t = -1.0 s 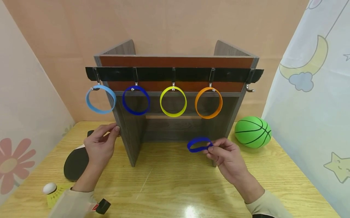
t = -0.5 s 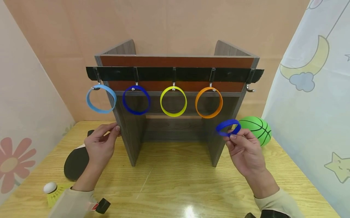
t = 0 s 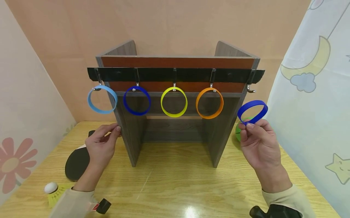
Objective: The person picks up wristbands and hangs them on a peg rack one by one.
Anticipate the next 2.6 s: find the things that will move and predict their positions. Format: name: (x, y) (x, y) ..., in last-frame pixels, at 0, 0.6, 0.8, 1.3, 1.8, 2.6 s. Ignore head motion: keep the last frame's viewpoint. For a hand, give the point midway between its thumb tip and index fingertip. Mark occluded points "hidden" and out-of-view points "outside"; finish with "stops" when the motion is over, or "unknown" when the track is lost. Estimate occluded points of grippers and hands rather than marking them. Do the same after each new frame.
dark blue wristband: (253, 112) (252, 100) (250, 100) (248, 101) stops
right hand: (256, 127) (258, 116) (257, 116) (255, 117) (255, 119) (252, 123)

